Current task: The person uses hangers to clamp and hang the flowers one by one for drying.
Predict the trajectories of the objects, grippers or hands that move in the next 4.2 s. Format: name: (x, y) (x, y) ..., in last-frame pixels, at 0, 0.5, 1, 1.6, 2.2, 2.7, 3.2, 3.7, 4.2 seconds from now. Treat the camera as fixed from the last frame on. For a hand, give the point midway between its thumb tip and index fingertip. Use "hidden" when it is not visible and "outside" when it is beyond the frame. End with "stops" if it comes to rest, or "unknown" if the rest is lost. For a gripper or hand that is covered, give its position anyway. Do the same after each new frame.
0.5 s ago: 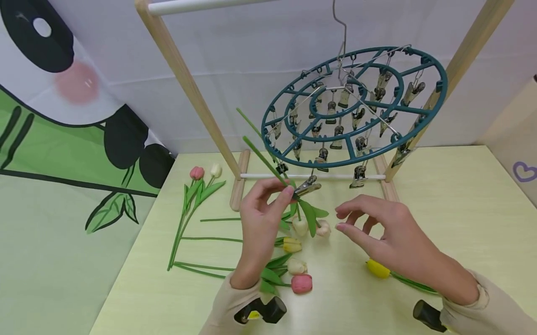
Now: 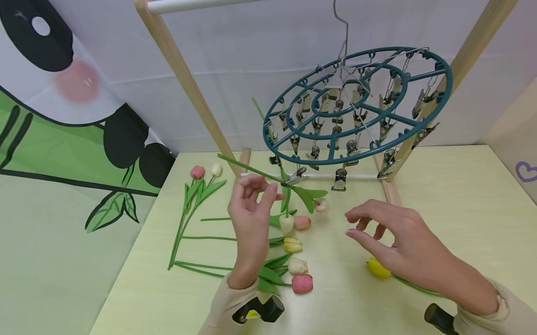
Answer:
bright yellow tulip: (426, 291) (426, 291) (426, 291) (426, 291) (426, 291) (426, 291) (426, 291) (426, 291) (393, 294)
left hand: (264, 183) (274, 190) (306, 193) (319, 186) (325, 183) (326, 183) (323, 186) (320, 186) (319, 187)
right hand: (338, 228) (349, 232) (366, 239) (380, 247) (394, 261) (403, 272) (409, 283) (415, 293) (428, 301)

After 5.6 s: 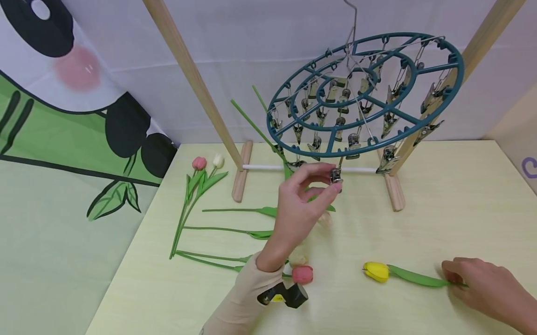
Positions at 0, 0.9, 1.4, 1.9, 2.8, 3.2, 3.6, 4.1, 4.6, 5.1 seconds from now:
bright yellow tulip: (449, 283) (456, 273) (462, 265) (458, 256) (448, 241) (437, 235) (427, 231) (423, 232) (415, 230) (400, 229)
left hand: (328, 178) (329, 178) (326, 179) (325, 180) (322, 177) (319, 175) (317, 175) (317, 177) (326, 190) (349, 204)
right hand: (443, 285) (454, 276) (460, 266) (455, 255) (447, 233) (439, 232) (425, 232) (418, 228) (406, 227) (380, 228)

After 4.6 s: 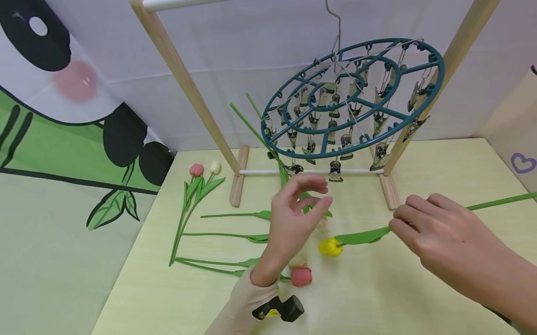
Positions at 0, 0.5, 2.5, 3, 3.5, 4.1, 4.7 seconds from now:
bright yellow tulip: (401, 225) (388, 224) (363, 214) (356, 210) (349, 209) (345, 208) (340, 206)
left hand: (320, 191) (343, 204) (354, 214) (348, 213) (341, 211) (338, 208) (334, 205)
right hand: (398, 224) (373, 227) unknown

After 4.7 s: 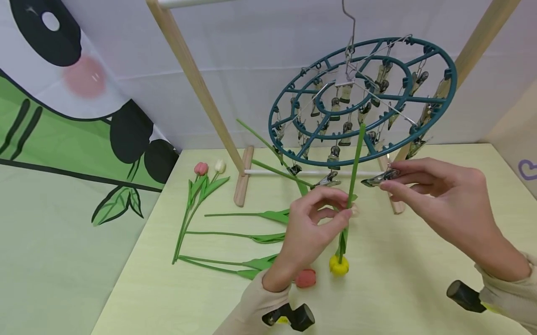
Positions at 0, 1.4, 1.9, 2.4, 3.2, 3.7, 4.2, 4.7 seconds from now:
bright yellow tulip: (348, 207) (336, 187) (333, 182) (324, 181) (311, 179) (298, 182) (302, 181) (302, 181)
left hand: (342, 207) (328, 186) (327, 182) (318, 180) (305, 181) (293, 184) (281, 196) (262, 206)
right hand: (379, 178) (358, 188) (351, 184) (350, 184) (371, 185) (375, 163) (364, 167) (360, 167)

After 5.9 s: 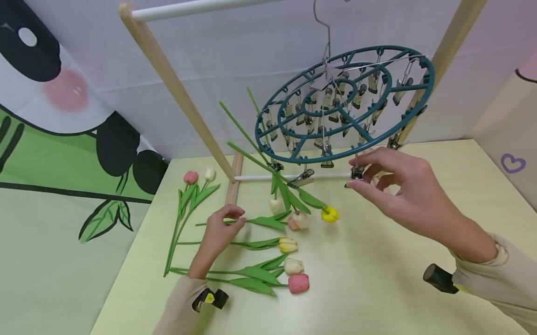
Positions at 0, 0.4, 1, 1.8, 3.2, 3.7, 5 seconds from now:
peach-pink tulip: (249, 221) (248, 220) (249, 225) (245, 226) (235, 235) (240, 227) (246, 222)
left hand: (238, 215) (240, 219) (241, 227) (234, 226) (226, 235) (230, 227) (235, 223)

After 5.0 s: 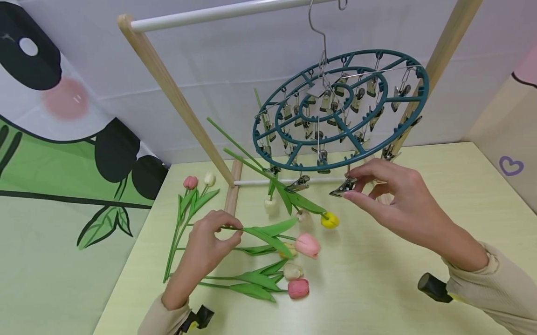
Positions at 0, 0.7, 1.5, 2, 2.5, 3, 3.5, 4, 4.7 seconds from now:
peach-pink tulip: (244, 229) (251, 231) (258, 235) (265, 236) (273, 242) (285, 248) (290, 247) (295, 249) (298, 242)
left hand: (234, 230) (240, 231) (247, 235) (253, 236) (262, 240) (279, 250) (283, 254) (288, 258) (273, 243)
right hand: (338, 188) (336, 188) (342, 184) (343, 192) (324, 207) (294, 229) (279, 242) (286, 244) (291, 244)

